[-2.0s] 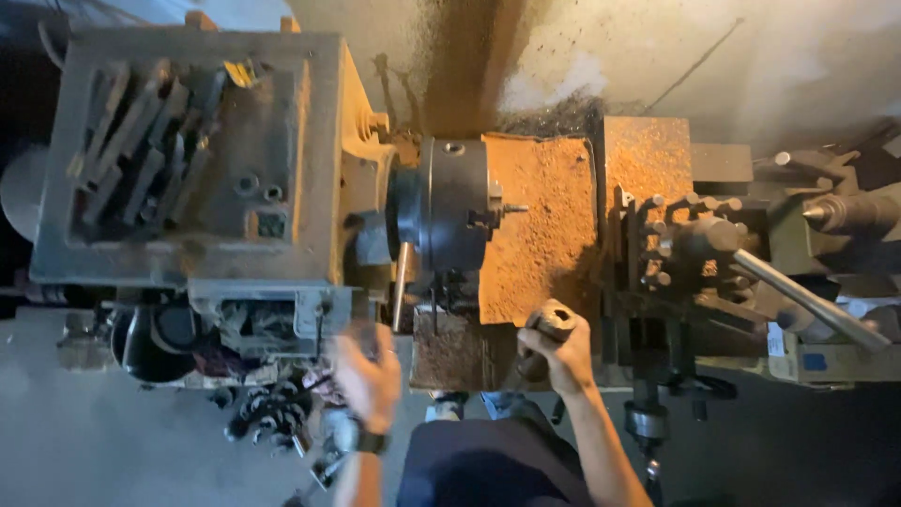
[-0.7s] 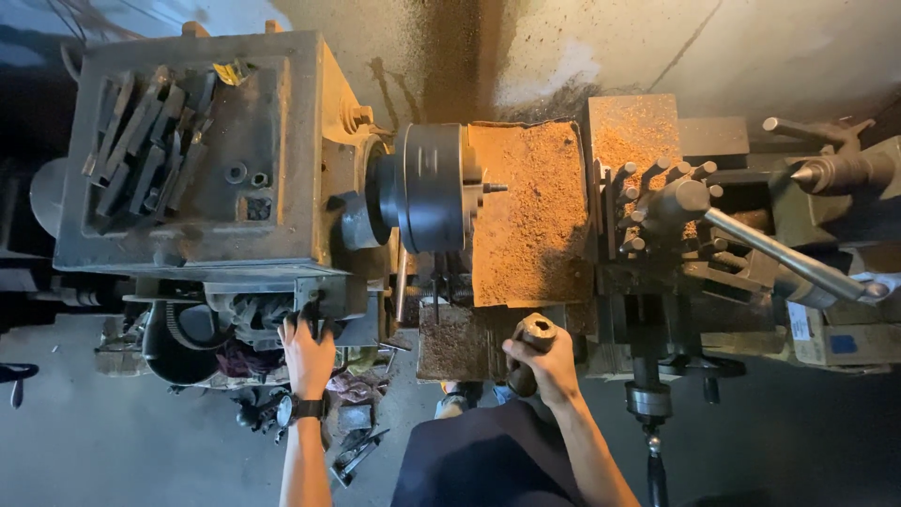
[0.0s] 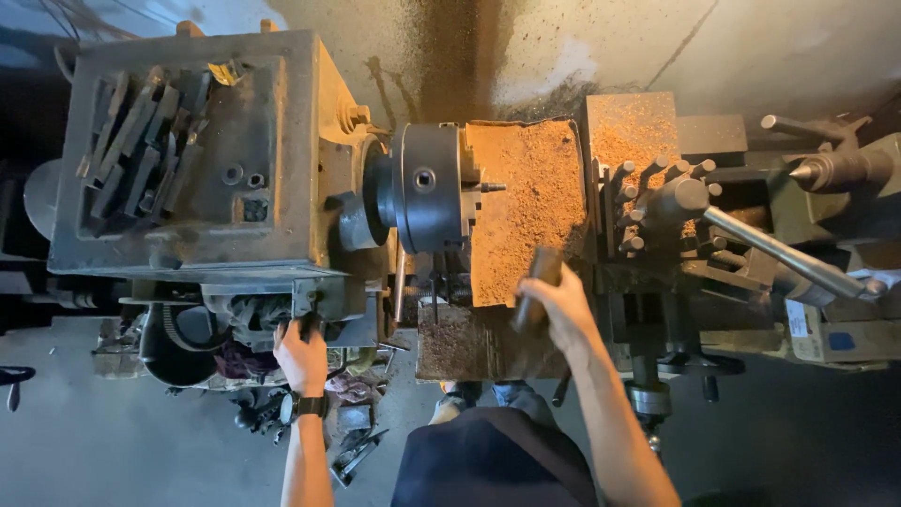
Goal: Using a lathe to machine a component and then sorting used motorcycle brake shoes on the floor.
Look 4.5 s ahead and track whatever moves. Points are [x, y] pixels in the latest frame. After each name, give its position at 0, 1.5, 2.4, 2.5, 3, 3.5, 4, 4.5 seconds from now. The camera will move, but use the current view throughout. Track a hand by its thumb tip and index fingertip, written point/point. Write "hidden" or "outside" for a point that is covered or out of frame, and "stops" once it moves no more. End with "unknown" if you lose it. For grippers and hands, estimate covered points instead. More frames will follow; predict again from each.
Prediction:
hollow metal cylinder: [536, 289] [508, 347] [516, 351] [516, 351] [515, 270] [500, 232] [517, 349] [505, 368]
left hand: [315, 324]/[307, 319] [330, 314]/[313, 321] [328, 326]/[305, 308] [329, 325]/[305, 307] [308, 319]/[303, 317] [307, 323]/[302, 323] [324, 312]/[317, 327] [332, 324]/[302, 320]
right hand: [520, 283]/[528, 270] [492, 343]/[497, 325] [499, 350]/[504, 333] [499, 350]/[504, 333] [517, 263]/[511, 259] [506, 219]/[498, 221] [497, 354]/[505, 349] [488, 384]/[493, 368]

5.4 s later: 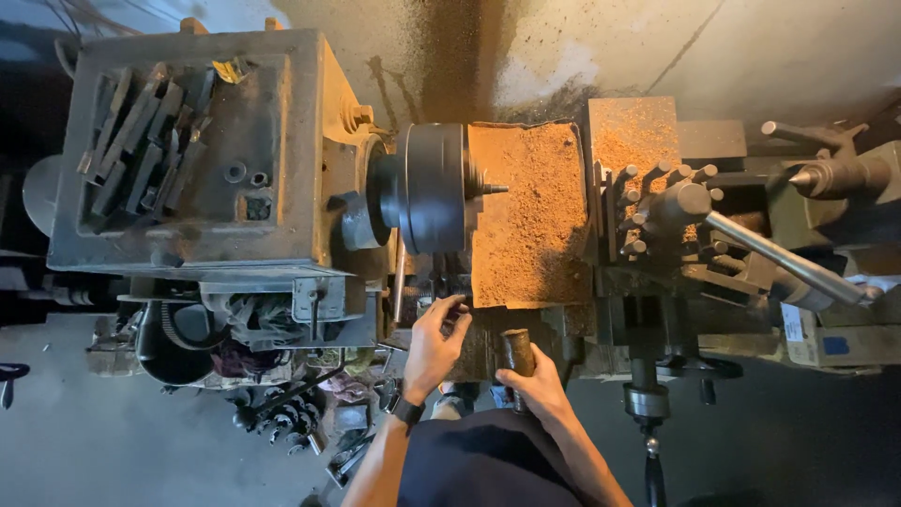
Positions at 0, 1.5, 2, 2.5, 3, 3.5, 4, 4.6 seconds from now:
hollow metal cylinder: [520, 362] [538, 342] [537, 315] [471, 106] [442, 84] [466, 155] [513, 293] [515, 306]
round lathe chuck: [434, 187] [445, 167] [450, 143] [456, 188] [444, 189] [433, 176] [403, 107] [403, 107]
lathe switch lever: [314, 311] [314, 311] [314, 311] [314, 311] [314, 311] [314, 311] [322, 255] [318, 265]
left hand: [468, 319]/[463, 298] [472, 210]/[451, 166] [492, 108]/[480, 104] [423, 247]/[440, 241] [412, 247]/[439, 230] [417, 252]/[436, 238] [333, 264]/[315, 271] [327, 284]/[310, 265]
right hand: [498, 374]/[506, 358] [518, 349]/[522, 333] [510, 321]/[521, 313] [445, 121]/[461, 106] [415, 97]/[423, 89] [441, 170]/[451, 154] [496, 292]/[505, 282] [489, 308]/[498, 300]

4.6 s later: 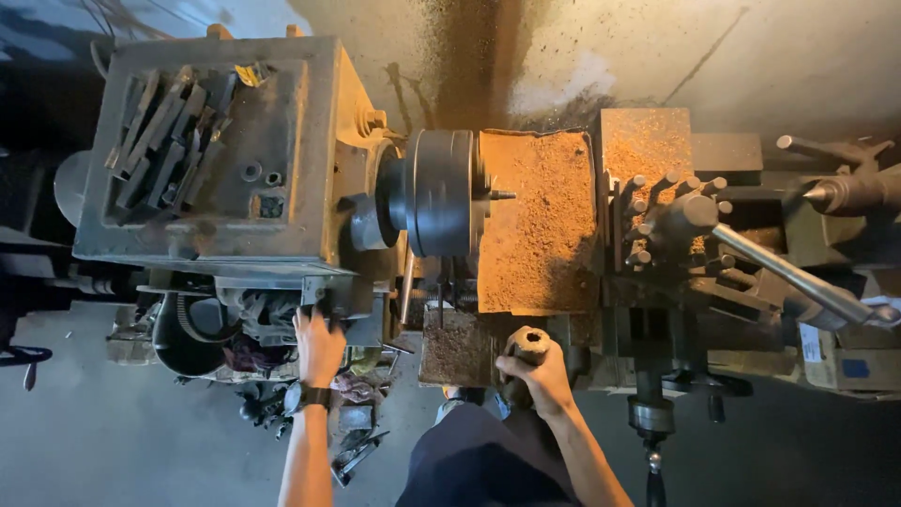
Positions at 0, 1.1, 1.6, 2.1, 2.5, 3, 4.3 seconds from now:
hollow metal cylinder: [525, 361] [517, 360] [512, 345] [508, 250] [519, 320] [508, 371] [505, 387]
lathe switch lever: [322, 306] [315, 307] [306, 310] [306, 310] [309, 329] [312, 320] [305, 321]
left hand: [331, 324]/[314, 304] [336, 320]/[313, 305] [406, 286]/[391, 266] [340, 334]/[330, 319] [319, 338]/[309, 346] [323, 316]/[310, 327] [423, 332]/[408, 310]
right hand: [499, 362]/[508, 354] [492, 363]/[500, 354] [495, 327]/[501, 322] [497, 240]/[501, 237] [508, 309]/[510, 304] [491, 368]/[494, 359] [482, 386]/[486, 373]

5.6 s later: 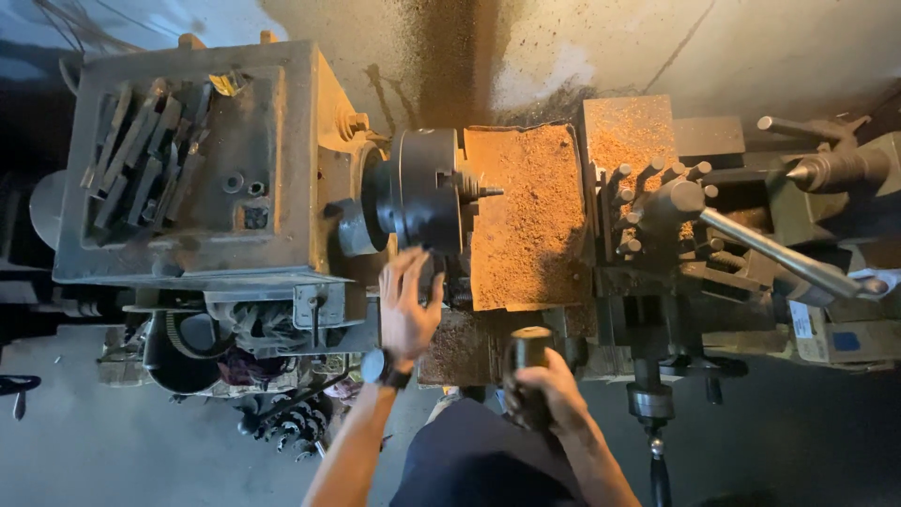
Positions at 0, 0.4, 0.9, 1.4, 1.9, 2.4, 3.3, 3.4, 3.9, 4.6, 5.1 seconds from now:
hollow metal cylinder: [531, 373] [552, 342] [535, 311] [532, 295] [392, 91] [395, 87] [442, 300] [443, 303] [448, 315] [450, 322] [465, 325]
round lathe chuck: [427, 192] [434, 159] [448, 175] [441, 181] [437, 208] [429, 195] [352, 116] stops
lathe switch lever: [315, 320] [315, 320] [315, 320] [315, 320] [315, 320] [315, 320] [286, 266] [290, 269] [290, 269] [283, 263] [256, 280]
left hand: [442, 276]/[425, 251] [467, 207]/[441, 157] [486, 129]/[464, 120] [396, 263]/[412, 256] [385, 247]/[412, 233] [384, 237]/[419, 215] [288, 269]/[266, 277] [287, 279]/[279, 288] [297, 278]/[279, 263] [293, 267]/[264, 248] [358, 287]/[351, 275]
right hand: [515, 373]/[509, 361] [532, 332]/[539, 317] [517, 312]/[524, 301] [508, 304]/[524, 285] [370, 93]/[379, 78] [380, 89]/[387, 78] [421, 305]/[431, 296] [421, 308]/[430, 302] [425, 318]/[434, 313] [428, 324]/[435, 319] [448, 323]/[454, 310]

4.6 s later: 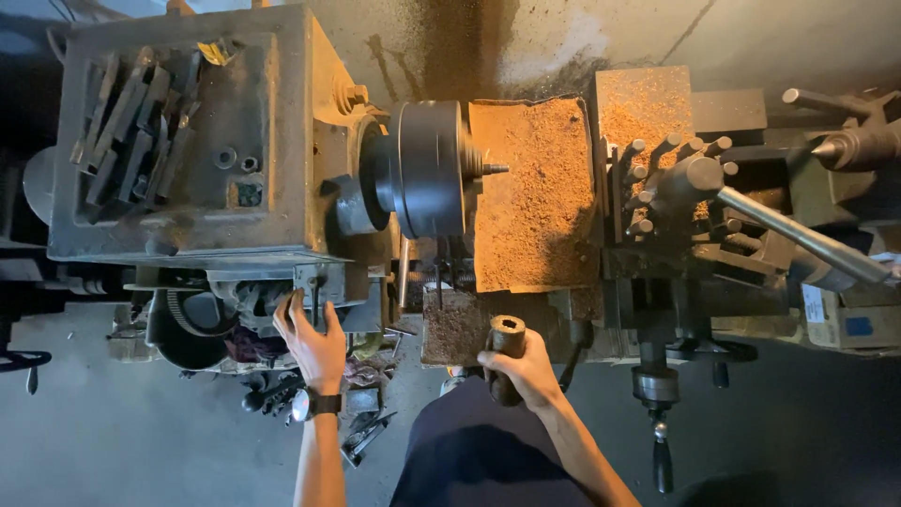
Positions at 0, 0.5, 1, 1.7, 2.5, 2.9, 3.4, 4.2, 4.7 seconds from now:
hollow metal cylinder: [505, 355] [516, 354] [566, 374] [543, 367] [390, 139] [392, 154] [458, 326] [471, 344] [486, 347]
round lathe chuck: [429, 169] [429, 169] [408, 174] [415, 188] [431, 228] [430, 229] [400, 182] stops
lathe switch lever: [315, 299] [291, 321] [291, 321] [291, 321] [291, 321] [291, 321] [291, 321] [290, 304] [289, 306]
left hand: [330, 306]/[299, 289] [404, 325]/[396, 314] [455, 233]/[408, 179] [443, 203]/[428, 163] [379, 258]/[413, 236] [381, 257]/[409, 238] [309, 307]/[291, 310] [299, 323]/[285, 303] [372, 321]/[360, 307]
right hand: [482, 359]/[488, 353] [499, 354]/[503, 337] [547, 366]/[550, 353] [522, 364]/[532, 347] [366, 153]/[377, 144] [365, 171]/[375, 155] [440, 326]/[448, 319] [447, 347]/[456, 336] [463, 347]/[470, 335]

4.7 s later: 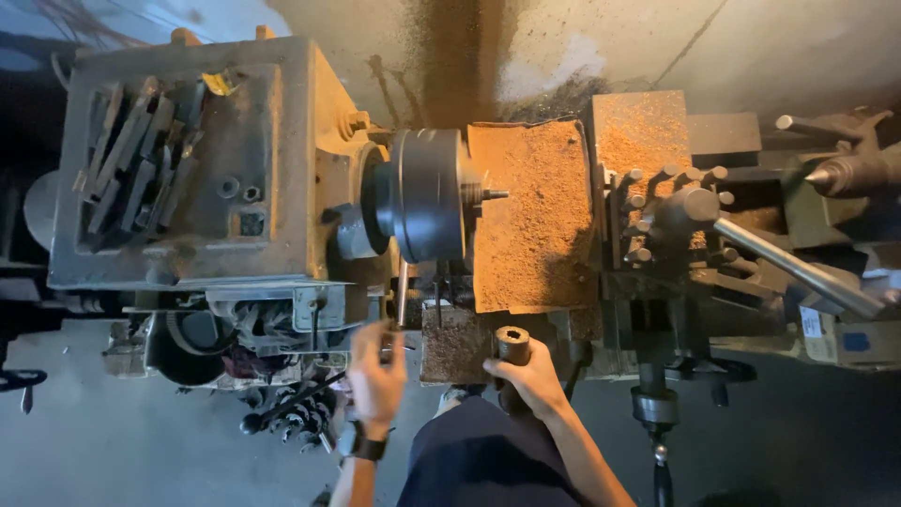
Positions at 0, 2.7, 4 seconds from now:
left hand: [397, 337]/[385, 323] [533, 418]/[534, 424] outside
right hand: [489, 365]/[496, 352] outside outside

